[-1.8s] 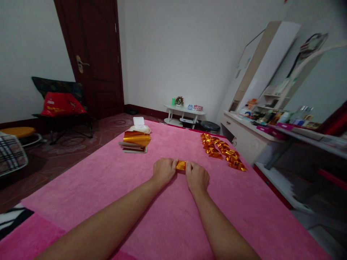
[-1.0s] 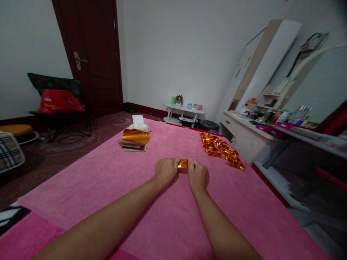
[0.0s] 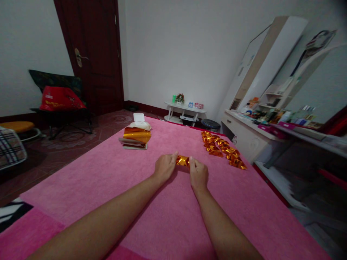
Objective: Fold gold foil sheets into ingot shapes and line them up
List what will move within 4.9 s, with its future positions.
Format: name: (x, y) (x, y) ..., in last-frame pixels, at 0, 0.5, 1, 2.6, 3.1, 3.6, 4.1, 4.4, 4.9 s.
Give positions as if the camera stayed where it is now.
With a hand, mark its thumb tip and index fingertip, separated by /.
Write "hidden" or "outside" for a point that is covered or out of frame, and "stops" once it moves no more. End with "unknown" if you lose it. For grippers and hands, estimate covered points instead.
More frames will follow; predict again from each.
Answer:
folded gold foil ingot: (183, 161) (200, 157) (228, 158) hidden hidden hidden hidden hidden hidden
thick stack of gold foil sheets: (136, 138) (136, 138) (136, 138) (138, 138) (138, 137) (158, 143) (185, 150) (184, 151) (185, 153)
left hand: (177, 153)/(176, 164) (178, 155)/(175, 165) (180, 157)/(176, 167) (134, 147)/(134, 150) (137, 154)/(140, 141) unknown
right hand: (192, 158)/(188, 166) (209, 160)/(206, 163) (230, 160)/(231, 158) (179, 161)/(176, 163) (179, 161)/(176, 163) (176, 158)/(176, 164) (189, 152)/(187, 150) (187, 154)/(184, 152) (187, 153)/(184, 155)

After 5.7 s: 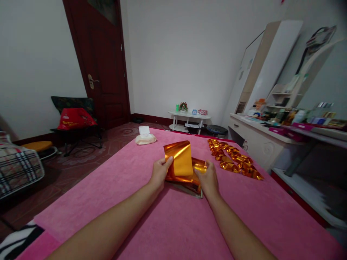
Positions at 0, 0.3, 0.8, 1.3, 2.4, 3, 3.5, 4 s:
thin bunch of gold foil sheets: (178, 160) (180, 163) (186, 156) (180, 157) (181, 159) (181, 156) stops
left hand: (174, 157)/(174, 164) (177, 161)/(176, 164) (182, 165)/(179, 157) (173, 158)/(173, 161) stops
right hand: (197, 168)/(203, 159) (195, 167)/(187, 162) (197, 164)/(196, 168) (186, 167)/(190, 171) (190, 163)/(196, 173) (195, 158)/(195, 165) (193, 160)/(199, 169) (189, 163)/(186, 159)

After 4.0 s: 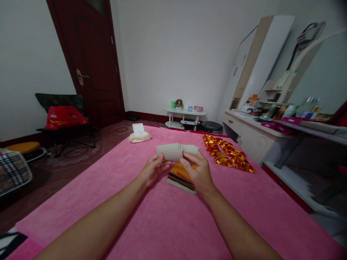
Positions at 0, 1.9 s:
right hand: (183, 160)/(180, 155) (183, 159)/(183, 166)

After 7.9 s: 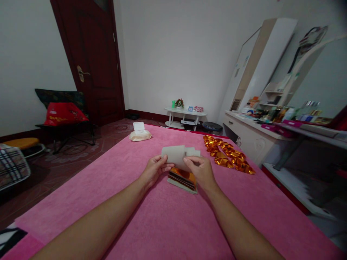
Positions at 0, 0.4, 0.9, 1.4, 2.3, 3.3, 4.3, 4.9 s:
thick stack of gold foil sheets: (183, 179) (183, 179) (183, 179) (183, 179) (185, 173) (183, 169) (185, 165) (182, 169)
thin bunch of gold foil sheets: (178, 156) (179, 156) (177, 157) (180, 159) (142, 149) (139, 146) stops
right hand: (185, 159)/(183, 163) (186, 158)/(190, 162) (188, 158)/(184, 156) (186, 159)/(191, 165) (193, 169)/(200, 157) (193, 164)/(193, 158) (197, 161)/(196, 159) (191, 164)/(191, 157)

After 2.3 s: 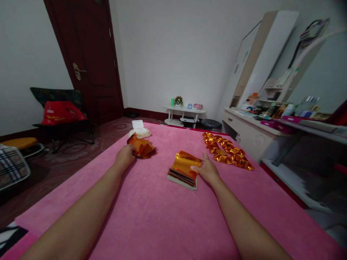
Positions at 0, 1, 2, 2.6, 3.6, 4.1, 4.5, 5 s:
thick stack of gold foil sheets: (184, 170) (182, 166) (184, 162) (181, 166) (182, 168) (184, 171) (185, 172) (178, 167)
left hand: (134, 155)/(137, 153) (180, 166)/(182, 165) (176, 158)/(179, 161) (179, 164)/(177, 161) (179, 166)/(178, 162) (182, 169)/(180, 164) (183, 170)/(181, 166) (178, 165)/(176, 160)
right hand: (192, 166)/(199, 154) (192, 161)/(193, 155) (196, 158)/(195, 156) (191, 161)/(191, 154) (192, 153)/(191, 155) (196, 152)/(192, 153) (196, 152)/(193, 153) (189, 157)/(188, 158)

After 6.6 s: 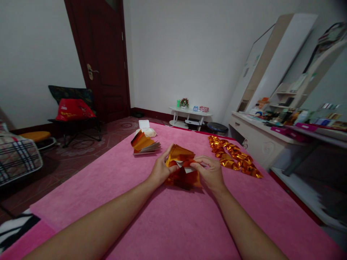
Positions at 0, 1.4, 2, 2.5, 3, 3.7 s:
left hand: (181, 167)/(171, 144) (181, 171)/(178, 147) (182, 169)/(173, 146) (181, 169)/(174, 144) stops
right hand: (192, 163)/(192, 165) (193, 159)/(194, 161) (193, 162)/(191, 165) (188, 169)/(190, 170) (193, 164)/(186, 158) (193, 166)/(185, 161)

